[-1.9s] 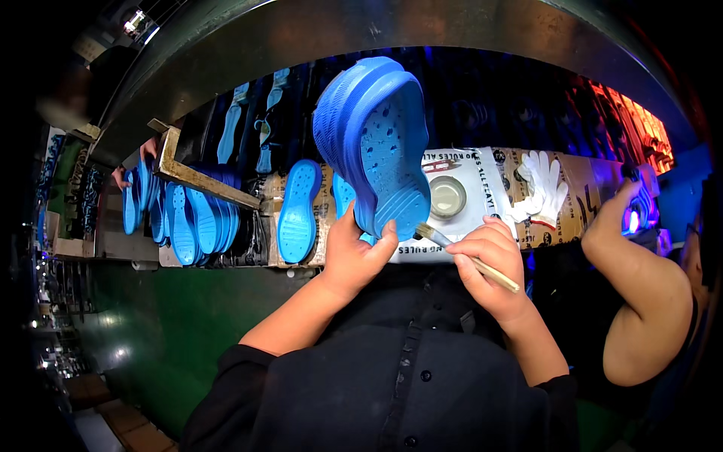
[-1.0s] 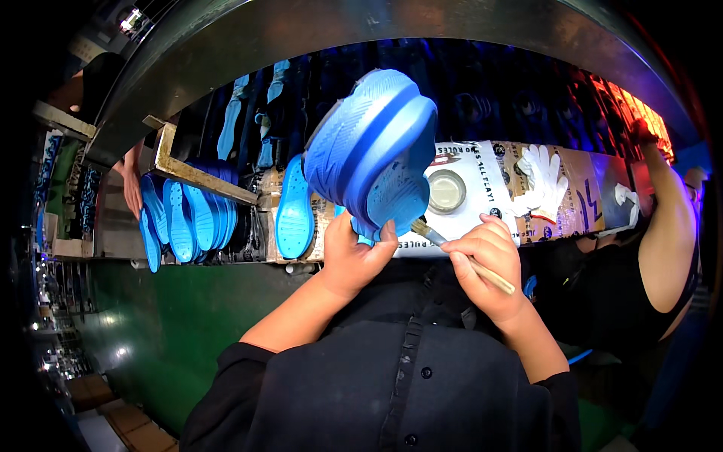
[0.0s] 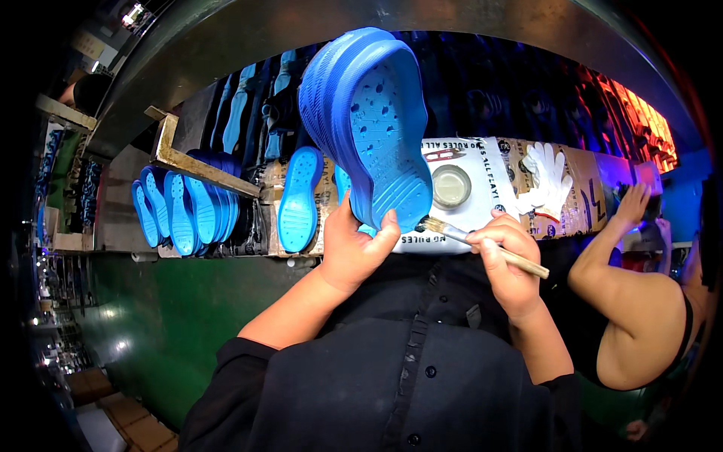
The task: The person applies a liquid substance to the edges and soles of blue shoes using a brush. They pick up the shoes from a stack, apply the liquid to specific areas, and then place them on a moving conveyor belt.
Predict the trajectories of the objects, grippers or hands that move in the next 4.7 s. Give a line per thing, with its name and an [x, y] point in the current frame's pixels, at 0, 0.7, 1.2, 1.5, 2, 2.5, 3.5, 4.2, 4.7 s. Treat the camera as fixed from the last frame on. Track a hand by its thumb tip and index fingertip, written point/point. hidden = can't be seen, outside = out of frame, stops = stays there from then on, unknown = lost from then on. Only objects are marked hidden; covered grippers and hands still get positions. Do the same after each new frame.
wooden-handled brush: [483, 246] [481, 251] [513, 247] [534, 260] [553, 265] [524, 240] [492, 198] [489, 243] [485, 247]
blue shoe sole: [371, 133] [382, 147] [340, 91] [617, 204] hidden hidden hidden hidden hidden
blue shoe sole: [343, 190] [343, 190] [343, 190] [343, 190] [343, 190] [343, 190] [363, 195] [366, 120] [394, 127]
left hand: [394, 216]/[381, 190] [393, 226]/[385, 205] [366, 196]/[342, 150] [505, 266]/[509, 191] unknown
right hand: [481, 243]/[476, 244] [475, 250]/[471, 245] [516, 237]/[504, 241] [532, 252]/[521, 251] [555, 256]/[547, 255] [528, 231]/[516, 232] [478, 191]/[478, 192] [488, 236]/[479, 235] [480, 241]/[475, 242]

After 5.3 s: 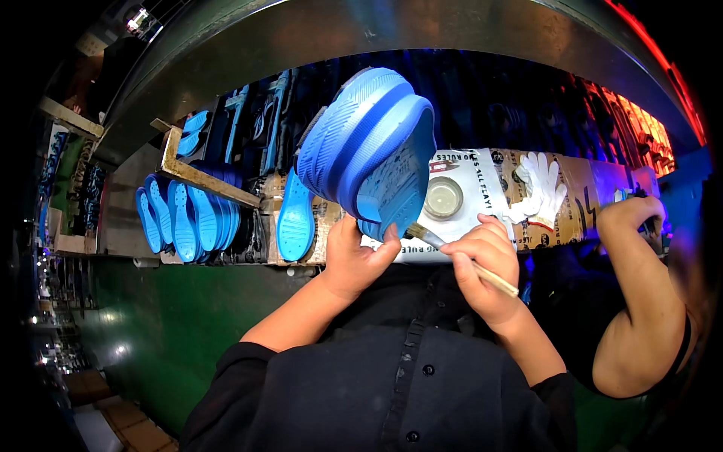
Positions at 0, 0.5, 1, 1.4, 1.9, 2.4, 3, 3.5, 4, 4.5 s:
wooden-handled brush: [461, 259] [466, 260] [466, 270] [498, 256] [551, 285] [546, 276] [489, 250] [503, 249] [501, 247] [474, 264]
blue shoe sole: [371, 153] [392, 185] [391, 198] [379, 183] [675, 210] hidden hidden hidden hidden hidden
blue shoe sole: [296, 215] [296, 215] [296, 215] [296, 215] [296, 215] [296, 215] [296, 215] [296, 200] [298, 172] [397, 149]
left hand: [392, 231]/[379, 199] [401, 233]/[396, 206] [396, 224]/[395, 205] [400, 231]/[396, 206] [620, 249]/[616, 197] [608, 138]/[609, 134] [277, 244]/[263, 232] [306, 226]/[303, 222] [358, 225]/[345, 203] [393, 231]/[378, 199]
right hand: [455, 257]/[451, 251] [459, 256]/[456, 251] [455, 258]/[450, 255] [502, 245]/[492, 251] [551, 265]/[538, 264] [552, 267]/[540, 265] [492, 241]/[477, 243] [514, 237]/[501, 242] [514, 231]/[494, 241] [470, 258]/[466, 258]

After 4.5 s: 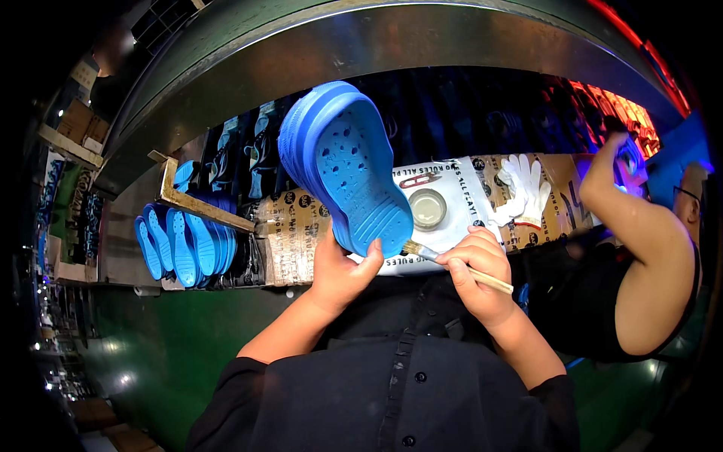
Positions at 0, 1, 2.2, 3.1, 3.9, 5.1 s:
wooden-handled brush: [456, 267] [462, 271] [459, 266] [473, 267] [510, 261] [481, 240]
blue shoe sole: [348, 169] [333, 194] [348, 172] [368, 183] hidden hidden
left hand: [378, 244]/[362, 215] [378, 251]/[365, 226] [385, 246]/[367, 212] [384, 254]/[373, 224] [430, 268]/[442, 200] [216, 285]/[222, 295]
right hand: [451, 261]/[449, 262] [454, 264]/[450, 267] [459, 256]/[450, 264] [466, 258]/[461, 263] [514, 249]/[500, 256] [491, 224]/[479, 235]

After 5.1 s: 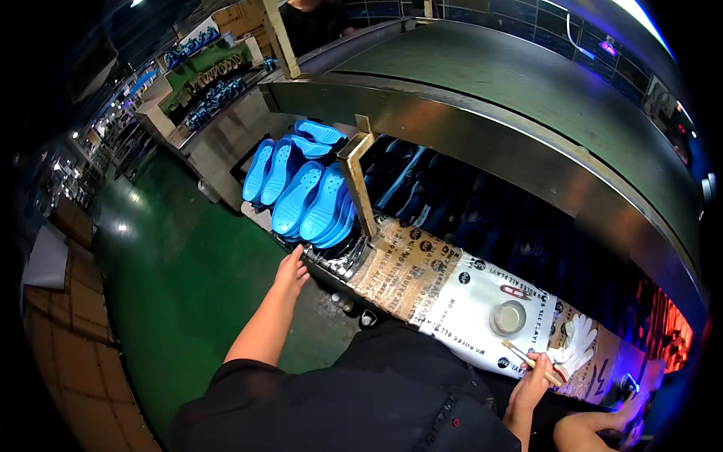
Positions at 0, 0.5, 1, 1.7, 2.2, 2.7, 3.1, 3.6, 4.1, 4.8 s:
wooden-handled brush: [531, 363] [524, 364] [522, 363] [525, 333] [525, 334] [530, 336] [531, 337] [534, 362] [519, 366] [512, 364]
stack of blue shoe soles: [333, 211] [335, 222] [381, 294] [433, 277] [484, 268] stops
blue shoe sole: [324, 202] [326, 215] [363, 285] [410, 265] [432, 279] [437, 275] [443, 272] [497, 255] [504, 261] [499, 262]
left hand: [300, 247]/[293, 256] [317, 246]/[317, 240] [339, 318]/[346, 301] [386, 282]/[388, 273] [415, 310]/[417, 289] [424, 306]/[427, 282] [432, 304]/[432, 281] [481, 307]/[479, 272] [481, 314]/[491, 280] [478, 316]/[486, 287]
right hand: [546, 356]/[532, 358] [538, 356]/[526, 359] [535, 354]/[521, 355] [524, 325]/[521, 327] [523, 325]/[521, 326] [529, 327]/[526, 328] [534, 330]/[528, 331] [543, 356]/[530, 354] [523, 358]/[516, 359] [511, 357]/[508, 356]

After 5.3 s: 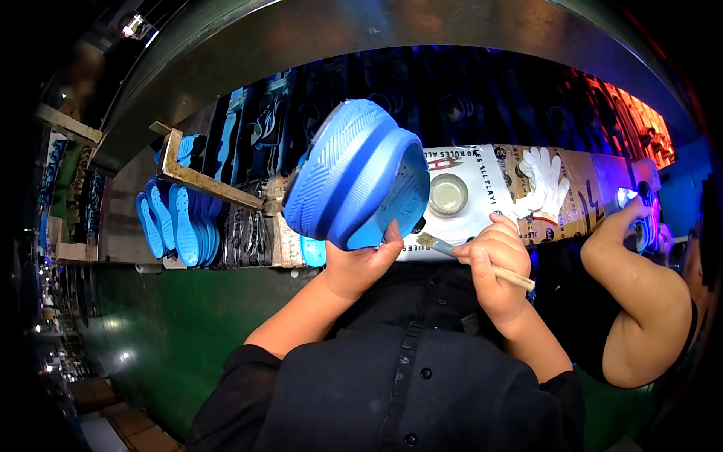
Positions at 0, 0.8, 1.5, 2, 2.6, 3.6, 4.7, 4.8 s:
wooden-handled brush: [474, 261] [511, 251] [552, 268] [534, 257] [504, 232] [498, 243] [489, 264] [487, 267]
blue shoe sole: [358, 176] [351, 120] hidden hidden hidden hidden hidden hidden
stack of blue shoe soles: [194, 227] [194, 227] [194, 227] [194, 227] [202, 224] [277, 233] [279, 219] [279, 219]
blue shoe sole: [183, 226] [183, 226] [183, 226] [183, 226] [189, 225] [260, 240] [358, 160] [378, 157]
left hand: [396, 227]/[388, 201] [381, 196]/[355, 151] unknown
right hand: [472, 248]/[463, 253] [514, 237]/[501, 244] [558, 258]/[545, 261] [538, 246]/[525, 248] [516, 217]/[502, 224] [510, 226]/[493, 232] [493, 253]/[479, 257] [485, 257]/[476, 260]

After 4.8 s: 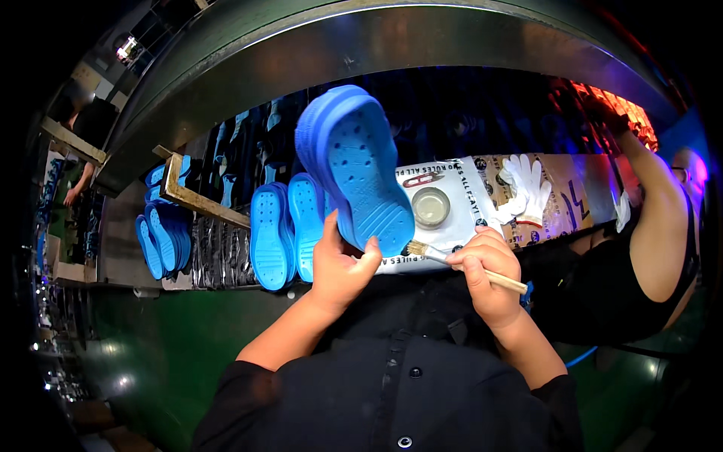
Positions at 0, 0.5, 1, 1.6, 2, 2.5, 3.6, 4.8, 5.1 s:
wooden-handled brush: [467, 267] [466, 267] [456, 273] [462, 269] [460, 268] [474, 265] [540, 273] [473, 216] [454, 213]
blue shoe sole: [355, 171] [364, 175] [369, 183] [367, 189] [370, 178] [375, 177] hidden hidden hidden
right hand: [463, 257]/[456, 262] [461, 258]/[456, 263] [453, 266]/[450, 266] [460, 261]/[452, 266] [460, 256]/[452, 263] [469, 255]/[463, 261] [542, 261]/[529, 265] [471, 206]/[465, 212] [446, 207]/[447, 210]

